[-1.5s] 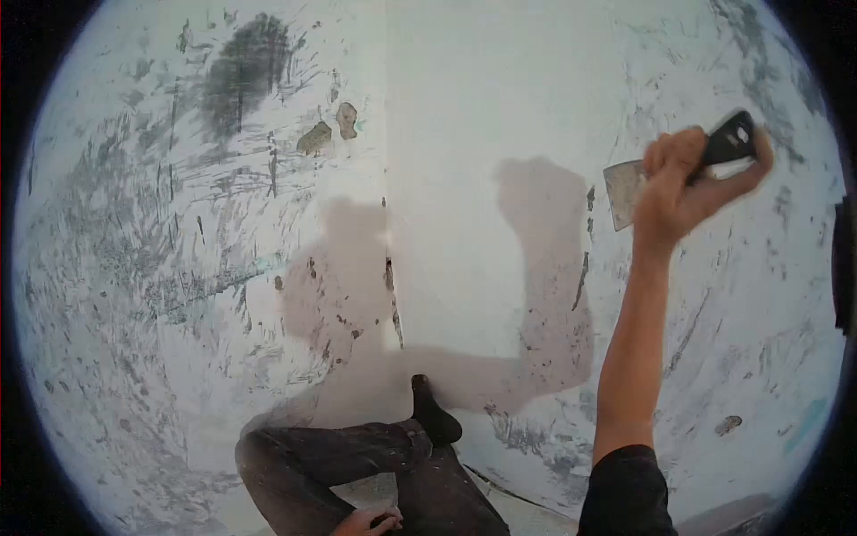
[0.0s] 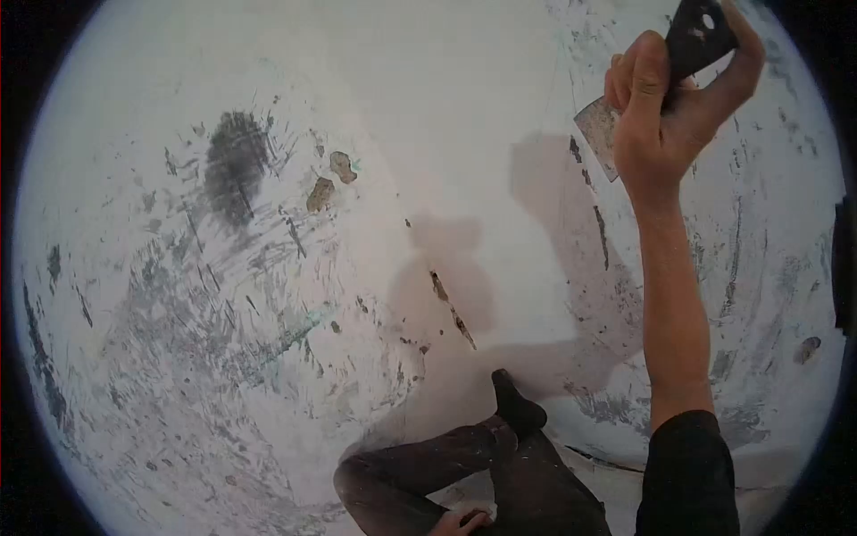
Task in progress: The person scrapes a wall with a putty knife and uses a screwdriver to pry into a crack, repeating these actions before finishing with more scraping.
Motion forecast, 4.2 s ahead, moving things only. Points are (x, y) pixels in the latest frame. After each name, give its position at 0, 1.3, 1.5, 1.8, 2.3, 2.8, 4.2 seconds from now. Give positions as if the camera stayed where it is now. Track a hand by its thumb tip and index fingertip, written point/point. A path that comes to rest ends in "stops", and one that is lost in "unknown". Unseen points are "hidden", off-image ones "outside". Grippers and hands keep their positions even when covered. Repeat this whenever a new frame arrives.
putty knife with black handle: (656, 87) (581, 123) (605, 129) (619, 135) (588, 137) (576, 128) (572, 127)
right hand: (649, 46)/outside (578, 80)/(614, 56) (595, 89)/(647, 47) (610, 89)/(660, 59) (581, 108)/(625, 65) (570, 100)/(600, 54) (561, 90)/(590, 44)

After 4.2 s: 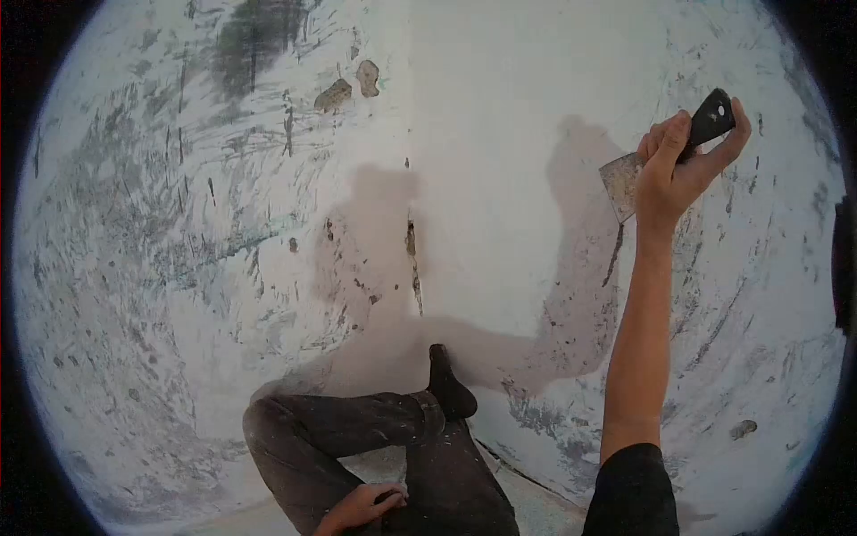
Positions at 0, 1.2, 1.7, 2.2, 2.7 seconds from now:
putty knife with black handle: (667, 150) (692, 131) (673, 131) (667, 133) (705, 166)
right hand: (673, 116)/(720, 101) (691, 87)/(737, 66) (674, 91)/(717, 63) (666, 97)/(707, 68) (699, 138)/(751, 128)

